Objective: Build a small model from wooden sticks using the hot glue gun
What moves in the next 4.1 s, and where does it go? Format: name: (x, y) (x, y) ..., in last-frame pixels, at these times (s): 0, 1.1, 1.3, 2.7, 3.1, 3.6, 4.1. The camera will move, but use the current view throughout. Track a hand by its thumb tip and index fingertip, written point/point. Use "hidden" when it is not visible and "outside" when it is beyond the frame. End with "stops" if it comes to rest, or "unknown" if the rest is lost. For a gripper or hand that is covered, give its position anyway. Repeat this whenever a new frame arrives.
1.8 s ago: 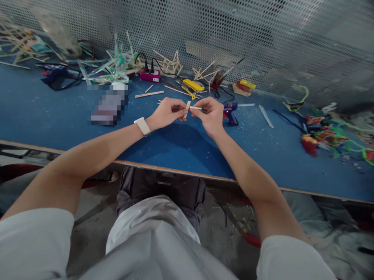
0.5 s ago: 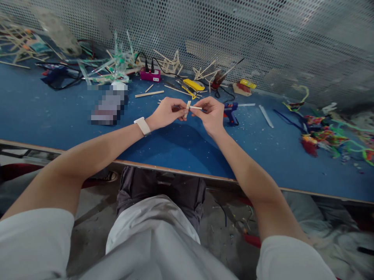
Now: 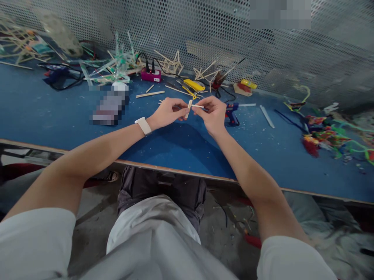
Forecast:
left hand: (193, 110)/(188, 113) (124, 106)/(109, 88) (126, 106)/(106, 82) (190, 109)/(190, 110) (189, 108)/(190, 109) (191, 107)/(190, 110) (194, 108)/(190, 110)

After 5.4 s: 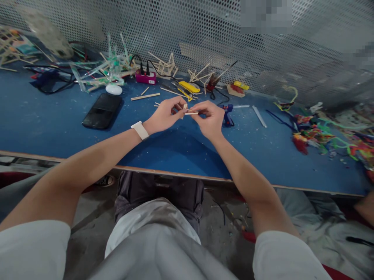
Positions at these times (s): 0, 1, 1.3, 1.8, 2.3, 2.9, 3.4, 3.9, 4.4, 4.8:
left hand: (186, 111)/(184, 112) (185, 111)/(184, 115) (186, 112)/(184, 114) (188, 111)/(184, 113) (188, 110)/(186, 113) (192, 106)/(186, 110) (191, 108)/(186, 112) (192, 108)/(187, 112) (193, 110)/(188, 113) (195, 112)/(188, 115)

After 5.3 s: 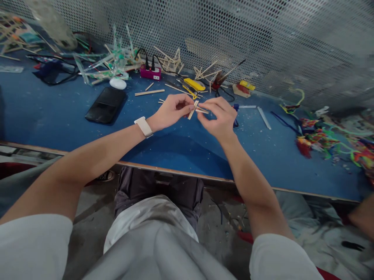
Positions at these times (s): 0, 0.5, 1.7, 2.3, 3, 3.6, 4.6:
left hand: (200, 107)/(192, 110) (199, 109)/(193, 112) (185, 104)/(185, 106) (183, 104)/(186, 109) (189, 112)/(192, 111) (192, 112)/(189, 115) (192, 110)/(190, 113)
right hand: (197, 110)/(195, 108) (196, 110)/(195, 111) (199, 108)/(197, 109) (199, 109)/(196, 110) (194, 113)/(190, 117) (187, 115)/(191, 113) (190, 112)/(191, 114)

